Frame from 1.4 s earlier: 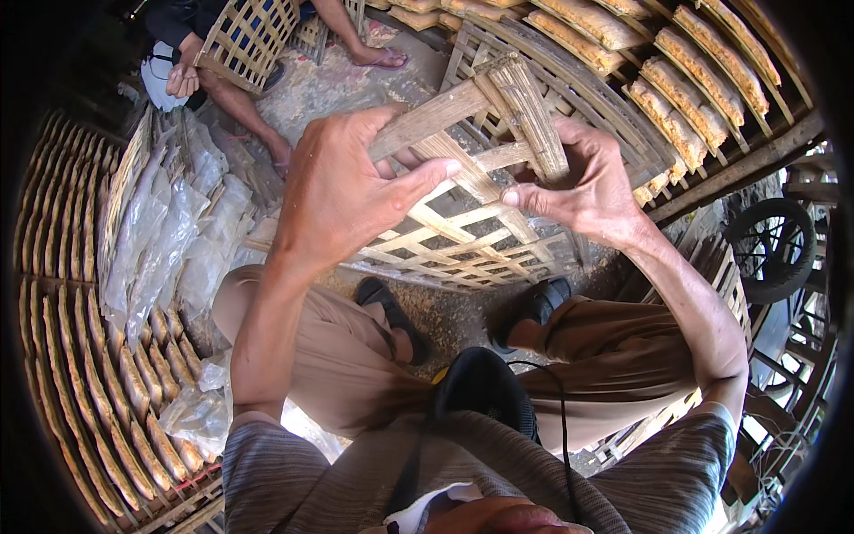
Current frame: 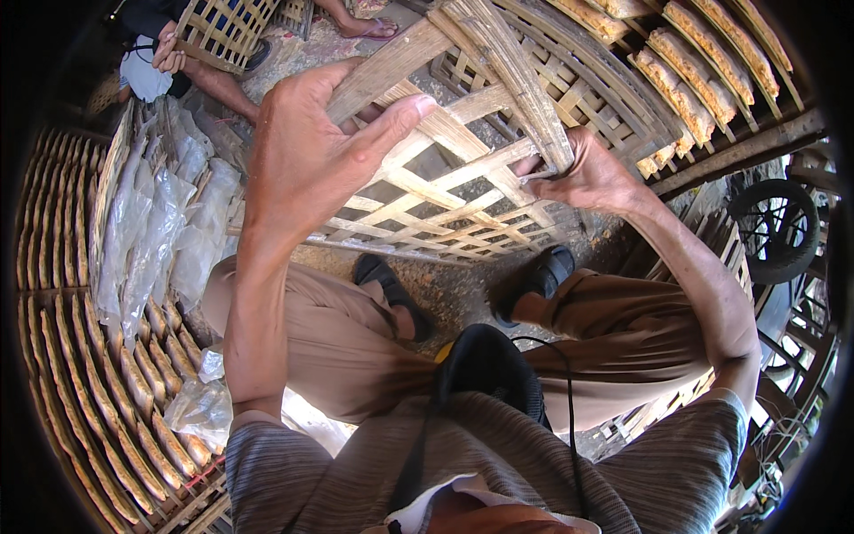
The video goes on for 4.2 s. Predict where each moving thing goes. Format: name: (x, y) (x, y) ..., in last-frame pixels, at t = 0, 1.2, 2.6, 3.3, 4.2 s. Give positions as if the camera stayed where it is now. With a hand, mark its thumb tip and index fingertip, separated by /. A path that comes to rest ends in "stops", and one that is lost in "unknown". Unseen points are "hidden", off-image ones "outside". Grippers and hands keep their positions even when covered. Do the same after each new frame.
woven bamboo lattice tray: (434, 187) (423, 169) (542, 112) (560, 72) (546, 91)
left hand: (420, 106)/(406, 94) (400, 89)/(383, 83) (349, 105)/(346, 102) (378, 100)/(380, 57) (349, 76)/(366, 89)
right hand: (524, 183)/(516, 174) (536, 177)/(538, 159) (725, 89)/(767, 59) (768, 103)/(751, 77) (749, 92)/(729, 64)

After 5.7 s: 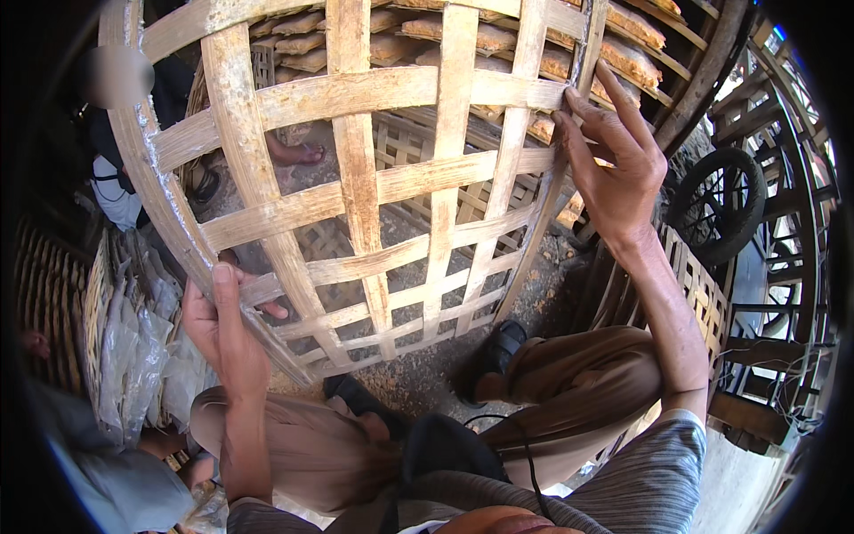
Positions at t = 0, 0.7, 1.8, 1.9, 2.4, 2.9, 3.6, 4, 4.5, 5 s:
woven bamboo lattice tray: (380, 180) (365, 155) (371, 157) (371, 157) (363, 162) (354, 185) (356, 181) (354, 177) (358, 197) (355, 196)
left hand: (219, 265)/(238, 271) (207, 262)/(230, 268) (212, 265)/(234, 275) (211, 263)/(232, 273) (215, 259)/(236, 264) (209, 254)/(229, 262) (206, 261)/(228, 265) (206, 261)/(228, 266) (201, 253)/(223, 261) (202, 263)/(222, 265)
right hand: (568, 122)/(571, 96) (549, 148)/(557, 126) (552, 123)/(548, 103) (552, 121)/(552, 108) (577, 120)/(592, 126) (525, 165)/(522, 141) (523, 158)/(525, 142) (524, 161)/(530, 158) (535, 152)/(526, 155) (532, 172)/(526, 153)

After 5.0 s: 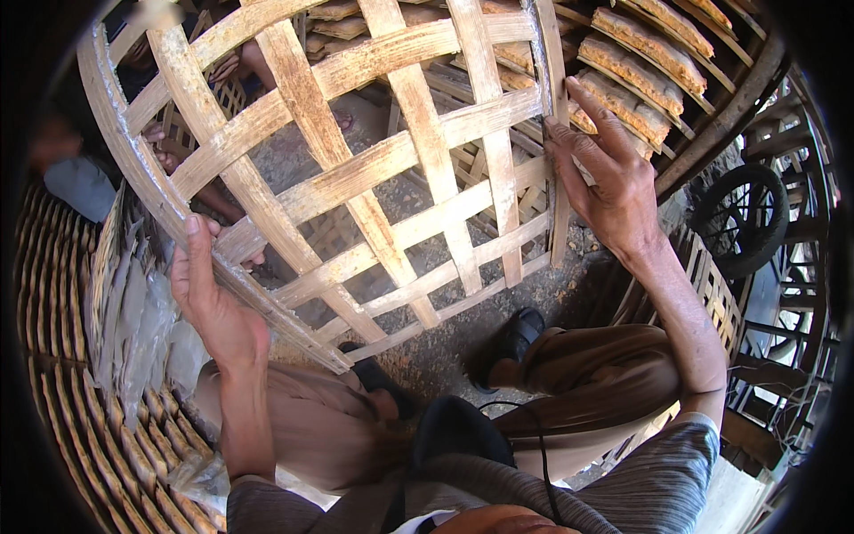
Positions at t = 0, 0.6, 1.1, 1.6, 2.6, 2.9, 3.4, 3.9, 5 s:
woven bamboo lattice tray: (360, 158) (352, 156) (382, 164) (451, 121) (443, 97) (437, 102) (442, 106) (442, 103) (447, 108)
left hand: (189, 225)/(211, 228) (181, 222)/(210, 228) (193, 214)/(216, 215) (299, 241)/(292, 207) (295, 219)/(284, 184) (303, 237)/(290, 210) (316, 228)/(312, 223) (326, 235)/(316, 217) (313, 242)/(305, 209)
right hand: (559, 151)/(555, 129) (556, 159)/(553, 146) (592, 126)/(596, 103) (637, 104)/(622, 119) (643, 108)/(626, 121) (641, 113)/(622, 123) (647, 111)/(625, 116) (646, 113)/(626, 118) (646, 109)/(625, 111)

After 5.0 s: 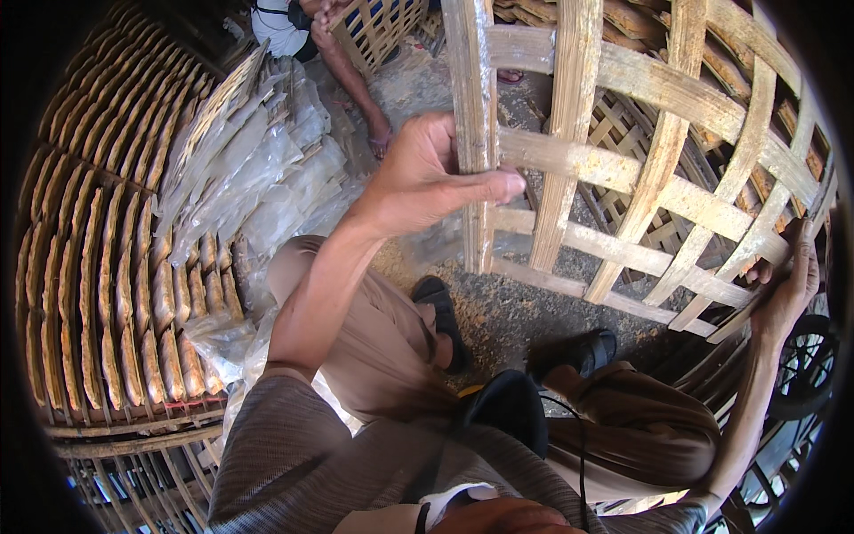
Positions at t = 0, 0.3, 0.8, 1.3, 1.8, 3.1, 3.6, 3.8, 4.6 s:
woven bamboo lattice tray: (660, 133) (657, 139) (664, 124) (650, 155) (628, 143) (673, 321) stops
left hand: (516, 188)/(516, 153) (527, 180)/(523, 165) (471, 101)/(458, 73) (479, 132)/(485, 101) (523, 222)/(528, 192) (564, 351)/(560, 338) (638, 402)/(628, 378) (613, 412)/(601, 384) (591, 411)/(593, 401)
right hand: (803, 231)/(787, 222) (800, 229)/(784, 226) (801, 229)/(785, 230) (780, 215)/(768, 223) (747, 217)/(744, 209) (619, 332)/(624, 301) (642, 428)/(667, 405) (623, 418)/(638, 413) (603, 421)/(631, 404)

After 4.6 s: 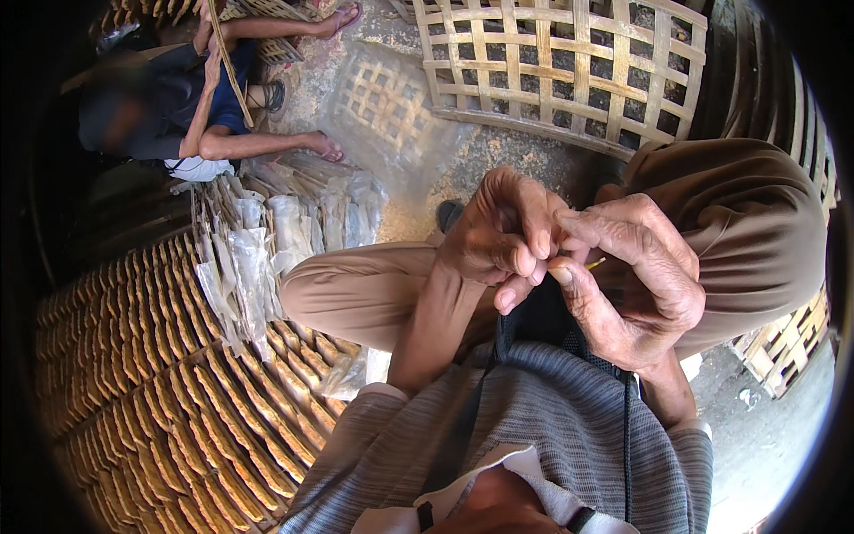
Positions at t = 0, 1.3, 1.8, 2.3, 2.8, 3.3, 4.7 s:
left hand: (514, 266)/(527, 247) (517, 219)/(532, 221) (521, 263)/(523, 220) (533, 287)/(527, 247) (499, 258)/(509, 245) (487, 264)/(502, 246) (679, 388)/(698, 340)
right hand: (559, 264)/(570, 220) (595, 208)/(597, 211) (560, 256)/(559, 233) (552, 277)/(554, 277) (624, 208)/(627, 207) (587, 237)/(590, 230) (701, 391)/(732, 388)

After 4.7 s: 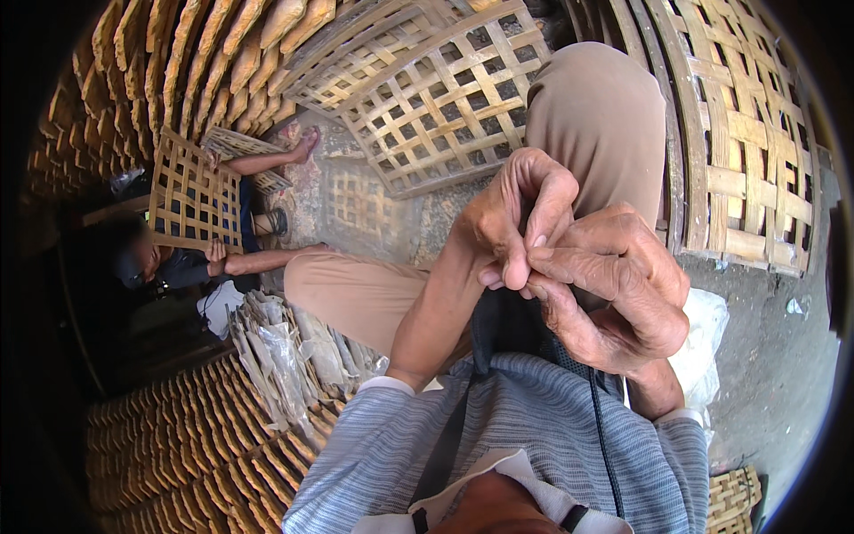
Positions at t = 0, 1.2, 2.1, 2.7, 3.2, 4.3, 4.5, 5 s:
left hand: (504, 281)/(519, 239) (434, 272)/(430, 265) (438, 262)/(439, 255) (439, 255)/(436, 251) (449, 257)/(432, 253) (456, 247)/(452, 242) (458, 246)/(463, 236) (466, 238)/(473, 235)
right hand: (536, 274)/(547, 247) (478, 220)/(475, 223) (483, 225)/(480, 226) (478, 200)/(470, 211) (457, 246)/(454, 233) (476, 231)/(478, 229) (474, 238)/(473, 233) (478, 227)/(477, 217)

